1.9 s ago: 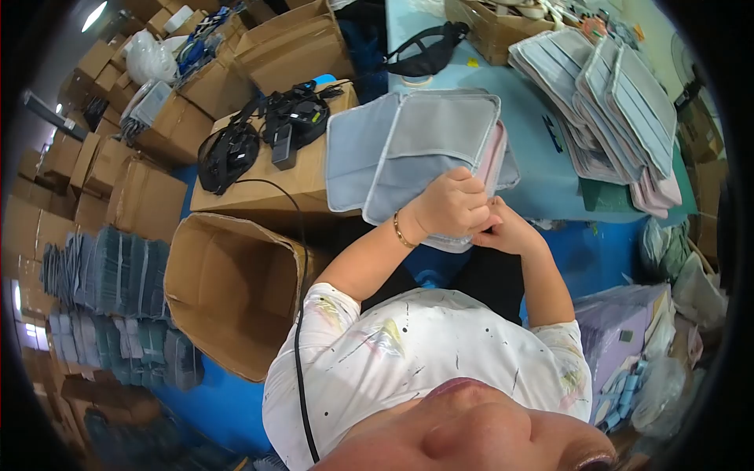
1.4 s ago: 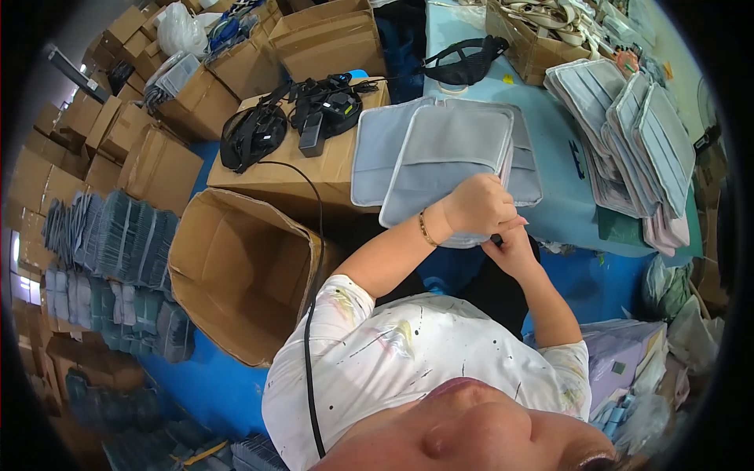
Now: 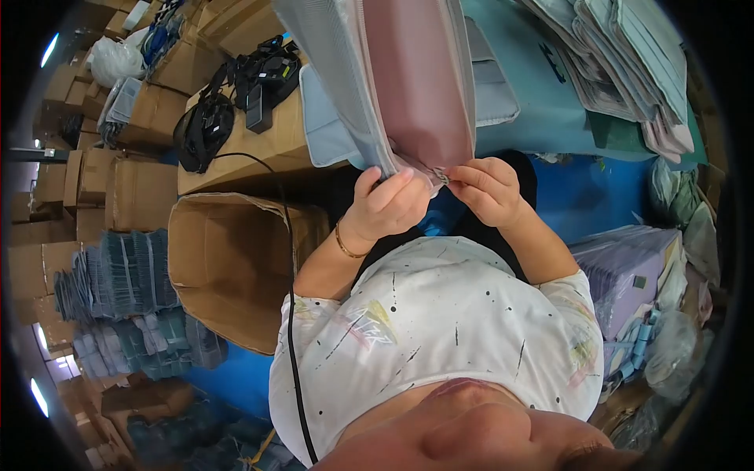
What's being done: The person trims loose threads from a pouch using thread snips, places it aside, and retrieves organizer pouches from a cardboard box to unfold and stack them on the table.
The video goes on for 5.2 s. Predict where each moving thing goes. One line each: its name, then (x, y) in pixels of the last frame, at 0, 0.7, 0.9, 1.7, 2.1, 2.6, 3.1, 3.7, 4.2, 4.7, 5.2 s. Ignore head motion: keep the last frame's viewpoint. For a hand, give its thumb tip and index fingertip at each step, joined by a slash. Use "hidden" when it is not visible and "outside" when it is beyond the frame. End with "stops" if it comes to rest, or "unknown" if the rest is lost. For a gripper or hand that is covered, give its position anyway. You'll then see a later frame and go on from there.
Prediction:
grey and pink zip organizer pouch: (395, 82) (399, 102) (388, 107) (385, 141) (376, 169) (389, 166) (377, 160) (448, 145) (447, 152) (188, 43) (407, 83)
left hand: (422, 187)/(421, 188) (436, 189)/(437, 182) (444, 182)/(440, 167) (445, 207)/(443, 204) (464, 250)/(442, 243) (475, 283)/(442, 274) (431, 320)/(404, 296) (287, 181)/(287, 170) (417, 210)/(428, 194) (338, 114)/(317, 69) (458, 136)/(441, 98)
right hand: (451, 180)/(460, 184) (453, 188)/(450, 177) (452, 182)/(454, 168) (457, 196)/(462, 193) (470, 239)/(469, 236) (457, 262)/(454, 255) (444, 146)/(442, 131) (584, 133)/(572, 125) (578, 145)/(565, 128) (481, 159)/(484, 133) (632, 112)/(647, 103)

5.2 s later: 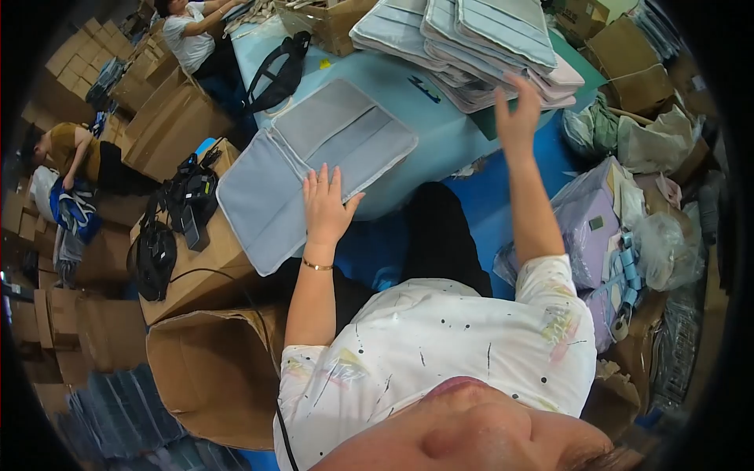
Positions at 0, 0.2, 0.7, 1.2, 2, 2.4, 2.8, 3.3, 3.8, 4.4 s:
grey and pink zip organizer pouch: (507, 24) (507, 24) (513, 15) (335, 163) (317, 192) (371, 224) (372, 238) (392, 239) (358, 220) (325, 180)
left hand: (361, 195)/(336, 168) (363, 198)/(337, 169) (328, 190)/(305, 160) (310, 209)/(281, 196) (317, 245)/(295, 221) (334, 256)/(323, 241) (342, 264)/(342, 245) (357, 270)/(355, 251) (348, 260)/(336, 246) (313, 249)/(316, 220)
right hand: (496, 93)/(504, 76) (522, 59)/(526, 46) (534, 31)/(535, 25) (400, 178)/(419, 140) (408, 207)/(402, 174) (437, 206)/(444, 182) (423, 225)/(420, 216) (441, 207)/(437, 198) (417, 231)/(414, 230) (409, 186)/(404, 184)

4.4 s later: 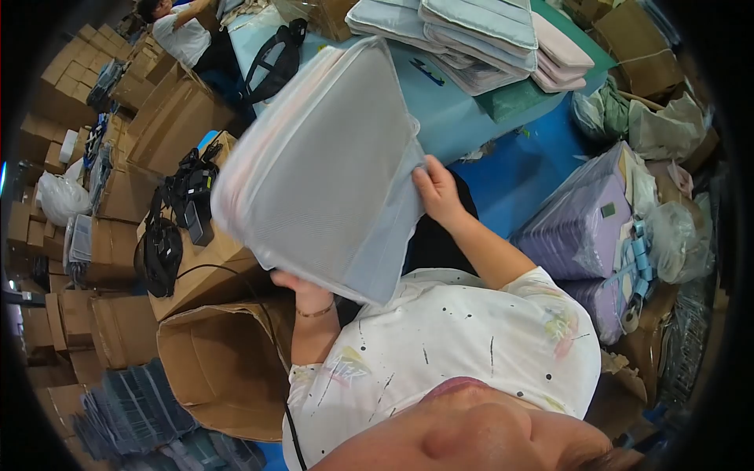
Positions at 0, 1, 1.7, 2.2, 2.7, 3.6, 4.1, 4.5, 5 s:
grey and pink zip organizer pouch: (324, 171) (310, 152) (292, 182) stops
grey and pink zip organizer pouch: (483, 19) (483, 19) (480, 19) (338, 77) (328, 115) (325, 123) stops
grey and pink zip organizer pouch: hidden hidden hidden (477, 44) (544, 148) (495, 195) (495, 195) (495, 195) hidden
left hand: (312, 244)/(315, 213) (251, 229)/(237, 231) (305, 227)/(280, 216) (322, 188)/(294, 173) (323, 171)/(318, 145) (422, 181)/(424, 149) (433, 138)/(433, 107) (418, 131)/(417, 96) (373, 157)/(360, 126)
right hand: (411, 174)/(407, 172) (400, 97)/(411, 88) (525, 13)/(524, 3) (409, 101)/(396, 93) (481, 108)/(471, 86) (470, 252)/(470, 253) (487, 234)/(485, 236) (477, 220)/(477, 222) (472, 223)/(472, 225)

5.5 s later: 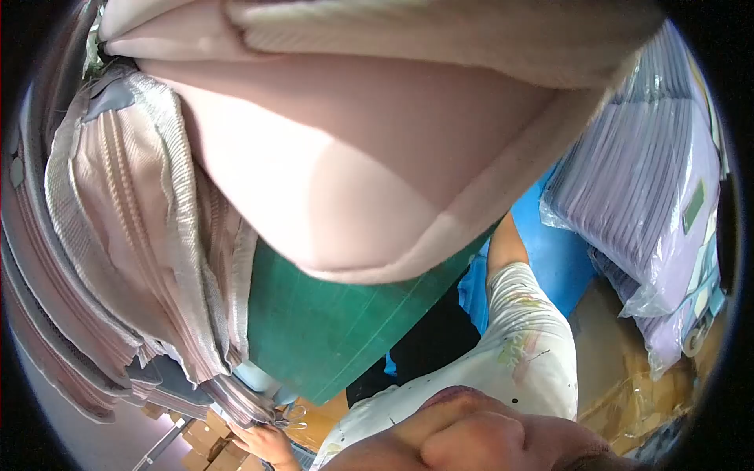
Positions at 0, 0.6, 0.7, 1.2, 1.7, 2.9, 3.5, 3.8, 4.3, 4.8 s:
grey and pink zip organizer pouch: (214, 383) (214, 383) (214, 383) (214, 383) (214, 383) (214, 383) (202, 381) (203, 374) (200, 404) (205, 407)
grey and pink zip organizer pouch: hidden (542, 175) (522, 174) hidden outside outside stops
grey and pink zip organizer pouch: (146, 370) (146, 370) (146, 370) (146, 370) (146, 370) (146, 373) (95, 341) (136, 420) (156, 470) (128, 407)
left hand: (259, 426)/(233, 419) (257, 431)/(230, 429) (263, 436)/(239, 438) outside outside outside (250, 449)/(241, 451) (245, 444)/(242, 444) (225, 463)/(222, 468) (231, 466)/outside
right hand: (484, 188)/(485, 187) (553, 178)/(548, 177) (569, 189)/(565, 185) unknown

